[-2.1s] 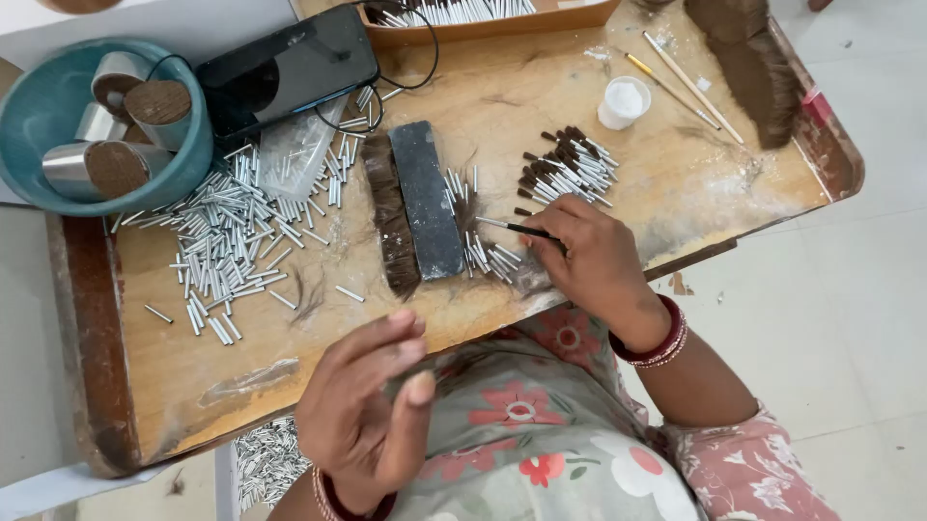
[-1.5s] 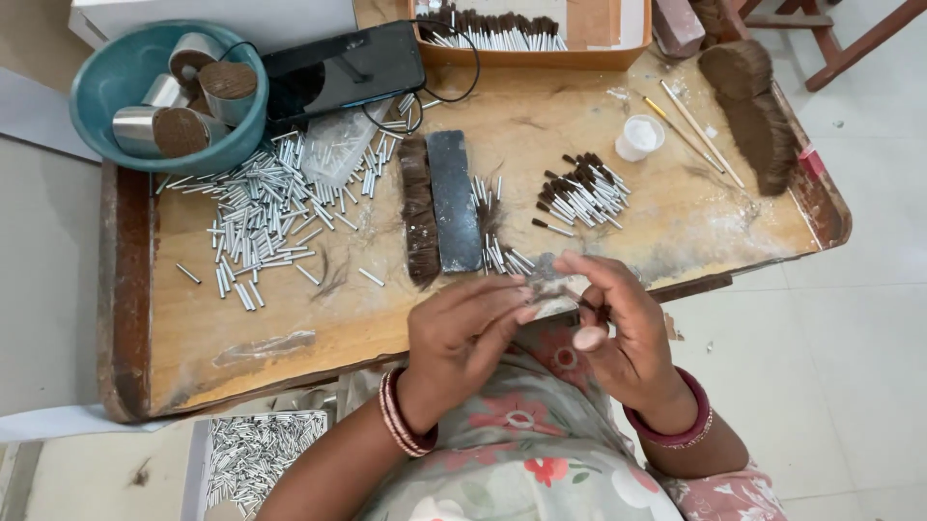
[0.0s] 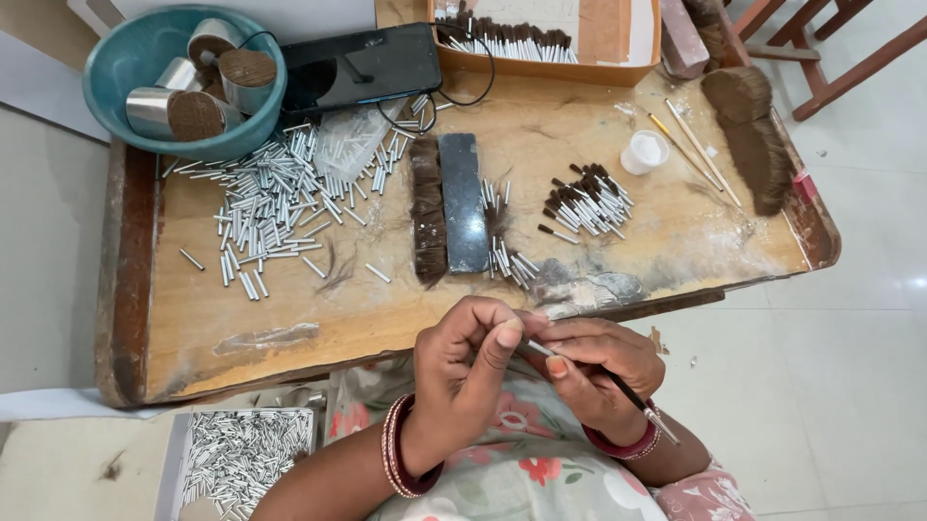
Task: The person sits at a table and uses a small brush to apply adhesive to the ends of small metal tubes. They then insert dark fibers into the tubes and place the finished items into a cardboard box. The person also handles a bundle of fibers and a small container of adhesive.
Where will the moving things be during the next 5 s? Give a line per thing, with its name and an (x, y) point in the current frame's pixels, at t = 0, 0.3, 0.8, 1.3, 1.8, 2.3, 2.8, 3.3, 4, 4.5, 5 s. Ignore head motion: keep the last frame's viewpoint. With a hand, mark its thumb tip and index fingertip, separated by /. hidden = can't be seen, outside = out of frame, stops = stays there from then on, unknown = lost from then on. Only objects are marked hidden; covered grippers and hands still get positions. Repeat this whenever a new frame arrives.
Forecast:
thin black-handled brush tool: (632, 397) (605, 410) (564, 247) (551, 274) (540, 306) (524, 303) (593, 374) (593, 395) (543, 185) (532, 198) (524, 299)
small metal tube with dark fibers: (536, 346) (526, 333) (556, 231) (556, 231) (556, 231) (556, 231) (556, 231) (556, 231) hidden hidden hidden
small metal tube with dark fibers: hidden hidden hidden hidden (476, 271) (477, 280) (521, 323) (523, 327) hidden hidden hidden
left hand: (513, 332)/(521, 332) (535, 347)/(538, 335) (434, 264)/(418, 236) (481, 286)/(480, 266) (465, 273)/(468, 264) (475, 284)/(477, 279) (524, 333)/(519, 317) (514, 337)/(515, 318) (432, 253)/(416, 228) (454, 265)/(454, 248) (453, 272)/(460, 267)
right hand: (550, 359)/(556, 347) (540, 355)/(548, 341) (563, 243)/(568, 228) (542, 273)/(552, 261) (553, 316)/(548, 293) (542, 310)/(546, 296) (537, 338)/(541, 322) (537, 346)/(546, 332) (538, 190)/(547, 180) (537, 221)/(539, 210) (534, 309)/(531, 283)

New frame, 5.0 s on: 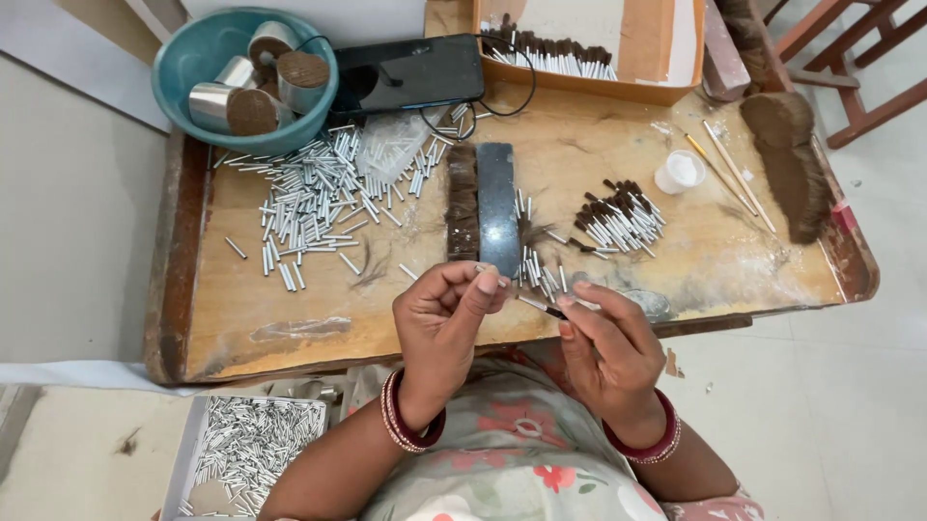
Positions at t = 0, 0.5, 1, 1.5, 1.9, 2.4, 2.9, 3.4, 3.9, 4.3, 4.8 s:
thin black-handled brush tool: (553, 311) (550, 310) (619, 396) (627, 413) (619, 320) (566, 261) (593, 315) (550, 314) (631, 398) (630, 404) (649, 270)
small metal tube with dark fibers: (492, 276) (502, 286) (546, 333) (549, 337) (590, 305) hidden hidden hidden hidden hidden hidden
small metal tube with dark fibers: hidden hidden hidden hidden hidden hidden (517, 289) (500, 290) (554, 345) (549, 344) (626, 250)
left hand: (483, 279)/(491, 274) (497, 289)/(501, 289) (549, 343)/(544, 326) (543, 347)/(551, 325) (541, 315)/(524, 262) (485, 278)/(476, 259) (525, 306)/(527, 290) (507, 297)/(509, 294) (534, 343)/(540, 329) (528, 340)/(534, 328) (498, 292)/(473, 241)
right hand: (562, 322)/(562, 295) (568, 316)/(570, 302) (562, 349)/(566, 333) (562, 353)/(569, 342) (589, 304)/(588, 292) (579, 281)/(581, 270) (574, 328)/(581, 289) (562, 319)/(570, 310) (568, 357)/(571, 341) (561, 362)/(566, 347) (624, 251)/(630, 238)

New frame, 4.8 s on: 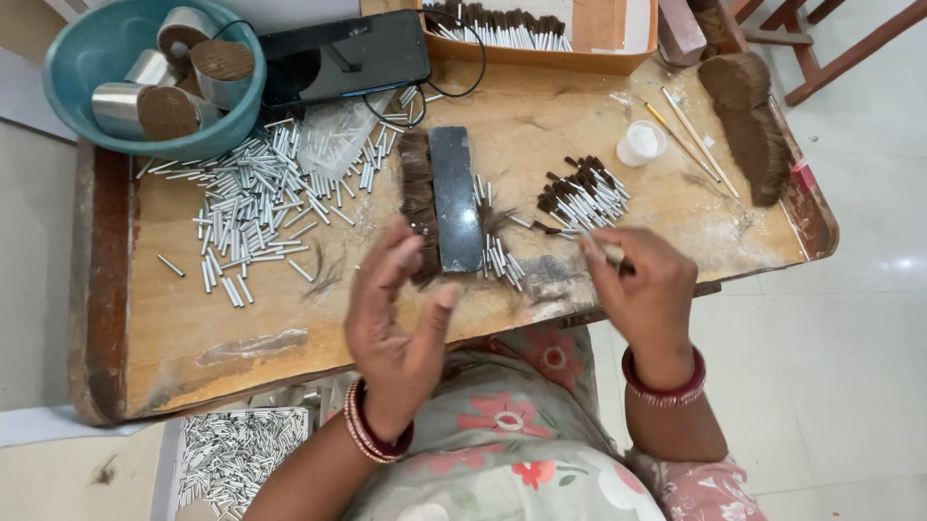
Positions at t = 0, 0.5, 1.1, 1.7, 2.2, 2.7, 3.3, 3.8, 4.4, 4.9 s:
thin black-handled brush tool: (616, 260) (541, 225) (571, 340) (517, 316) (595, 391) (605, 392) (590, 413) (528, 267) (582, 322) (526, 311)
small metal tube with dark fibers: hidden hidden (511, 313) (464, 296) (515, 335) (520, 349) (504, 339) hidden hidden hidden
small metal tube with dark fibers: hidden hidden hidden hidden hidden hidden hidden hidden (526, 302) (475, 290)
left hand: (463, 296)/(433, 246) (429, 279)/(417, 265) (511, 328)/(512, 312) (460, 299)/(460, 296) (512, 349)/(508, 335) (495, 348)/(503, 333) (513, 355)/(518, 345) (437, 280)/(412, 251) (507, 317)/(519, 296) (465, 296)/(469, 287)
right hand: (590, 242)/(594, 229) (543, 234)/(551, 222) (513, 345)/(545, 290) (532, 321)/(530, 305) (534, 355)/(539, 336) (536, 359)/(538, 346) (529, 363)/(533, 348) (530, 270)/(530, 257) (537, 310)/(545, 296) (541, 314)/(544, 297)

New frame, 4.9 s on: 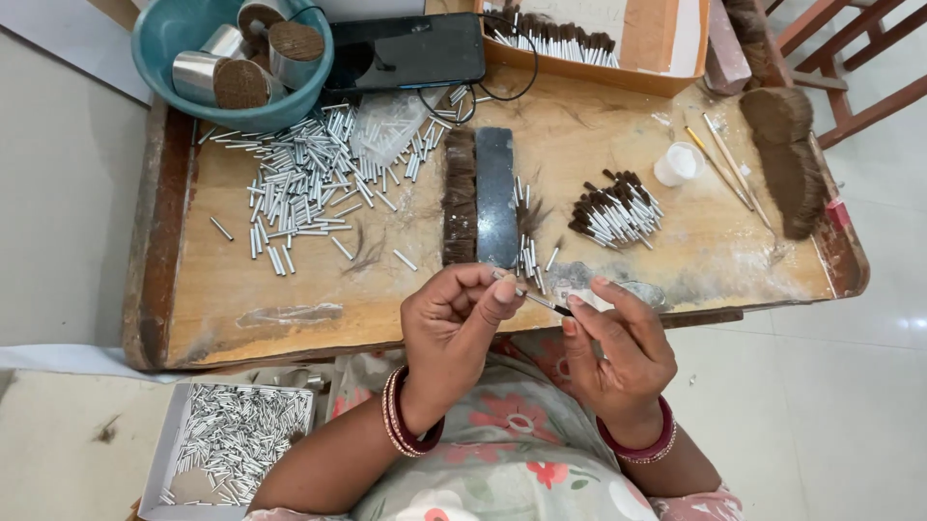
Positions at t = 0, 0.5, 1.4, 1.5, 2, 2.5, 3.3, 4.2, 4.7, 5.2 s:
thin black-handled brush tool: (559, 310) (598, 345) (636, 408) (638, 408) (615, 345) (594, 270) (600, 336) (587, 311) (638, 402) (621, 396)
small metal tube with dark fibers: (511, 284) (497, 287) (549, 346) (551, 345) (572, 303) hidden hidden hidden hidden hidden
small metal tube with dark fibers: hidden hidden hidden hidden hidden hidden (530, 299) (490, 295) (552, 349) (549, 334)
left hand: (501, 288)/(505, 280) (500, 296)/(498, 288) (527, 330)/(536, 331) (529, 330)/(538, 326) (548, 328)/(552, 304) (503, 285)/(500, 265) (529, 311)/(536, 306) (498, 306)/(496, 294) (534, 338)/(538, 336) (552, 349)/(558, 350)
right hand: (573, 314)/(579, 297) (566, 321)/(579, 301) (562, 354)/(573, 343) (564, 354)/(575, 343) (576, 310)/(583, 301) (578, 271)/(585, 266) (542, 326)/(576, 285) (553, 322)/(568, 306) (565, 361)/(568, 350) (563, 369)/(563, 348)

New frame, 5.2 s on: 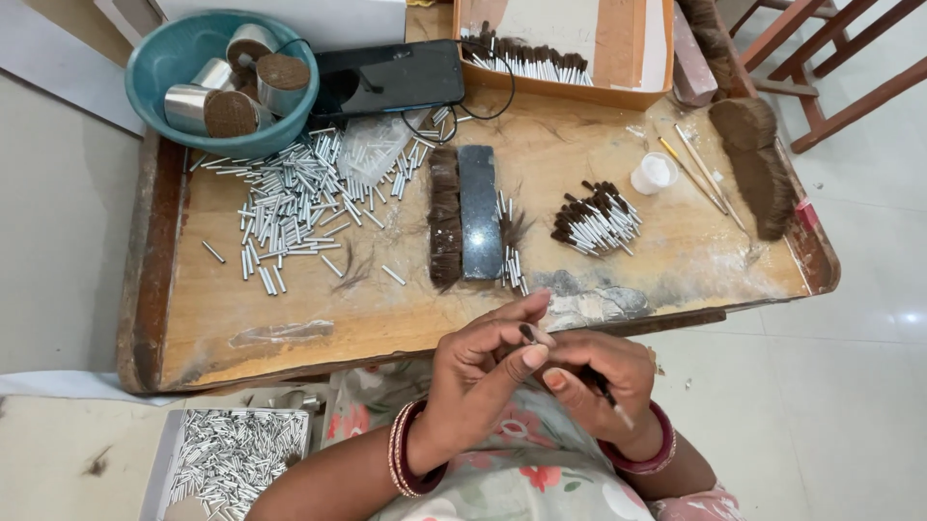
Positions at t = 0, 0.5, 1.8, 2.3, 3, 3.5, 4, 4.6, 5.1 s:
thin black-handled brush tool: (605, 394) (526, 255) (539, 297) (611, 374) (613, 394) (557, 269) (591, 331) (536, 311) (606, 381)
small metal tube with dark fibers: hidden hidden (499, 275) (541, 333) (535, 328) hidden hidden hidden hidden
small metal tube with dark fibers: hidden hidden hidden hidden hidden hidden (536, 305) (493, 291) (535, 335)
left hand: (535, 352)/(541, 353) (442, 278)/(434, 261) (498, 280)/(501, 279) (532, 339)/(532, 326) (539, 345)/(545, 342) (478, 281)/(467, 254) (525, 324)/(528, 307) (490, 295)/(493, 290) (535, 341)/(531, 324)
right hand: (548, 371)/(547, 351) (522, 264)/(529, 257) (553, 303)/(557, 290) (554, 344)/(557, 330) (551, 355)/(556, 340) (560, 274)/(561, 263) (547, 345)/(561, 288) (546, 316)/(554, 306) (548, 347)/(552, 332)

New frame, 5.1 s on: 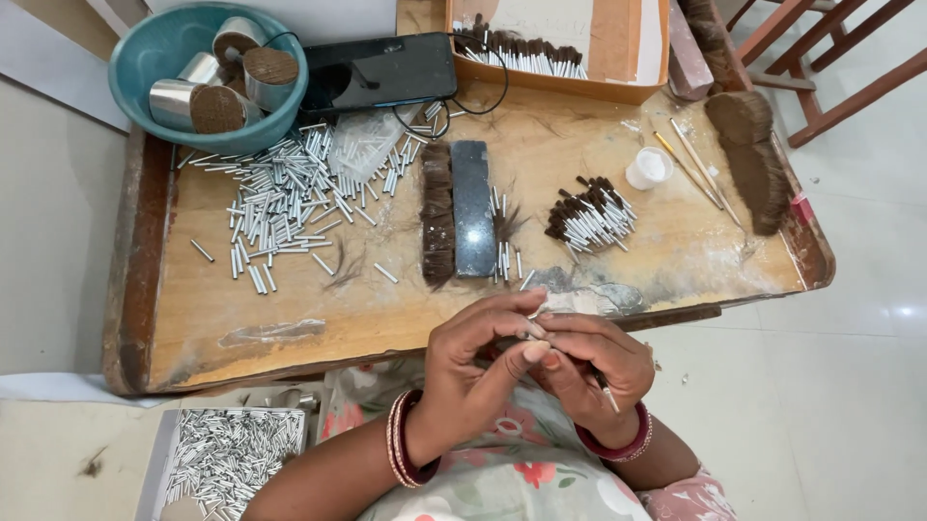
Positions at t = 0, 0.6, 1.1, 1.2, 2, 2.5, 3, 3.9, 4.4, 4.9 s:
thin black-handled brush tool: (603, 385) (615, 401) (592, 323) (595, 271) (578, 319) (531, 311) (612, 386) (600, 304) (534, 258) (560, 322)
small metal tube with dark fibers: (533, 337) (538, 347) (562, 303) (562, 300) (555, 270) (555, 270) (555, 270) (555, 270) hidden hidden
small metal tube with dark fibers: hidden hidden hidden hidden (511, 301) (488, 291) (535, 337) (569, 275) (562, 265) (556, 254)
left hand: (532, 343)/(529, 326) (513, 339)/(522, 324) (516, 316)/(508, 283) (478, 290)/(457, 251) (510, 313)/(511, 299) (494, 299)/(495, 299) (523, 348)/(523, 332) (503, 306)/(493, 268) (461, 282)/(454, 262) (500, 305)/(498, 293)
right hand: (545, 350)/(550, 335) (548, 359)/(556, 348) (566, 304)/(568, 295) (579, 268)/(590, 252) (549, 330)/(559, 281) (540, 316)/(546, 305) (549, 351)/(551, 336) (577, 287)/(580, 276) (538, 269)/(540, 256) (561, 321)/(551, 289)

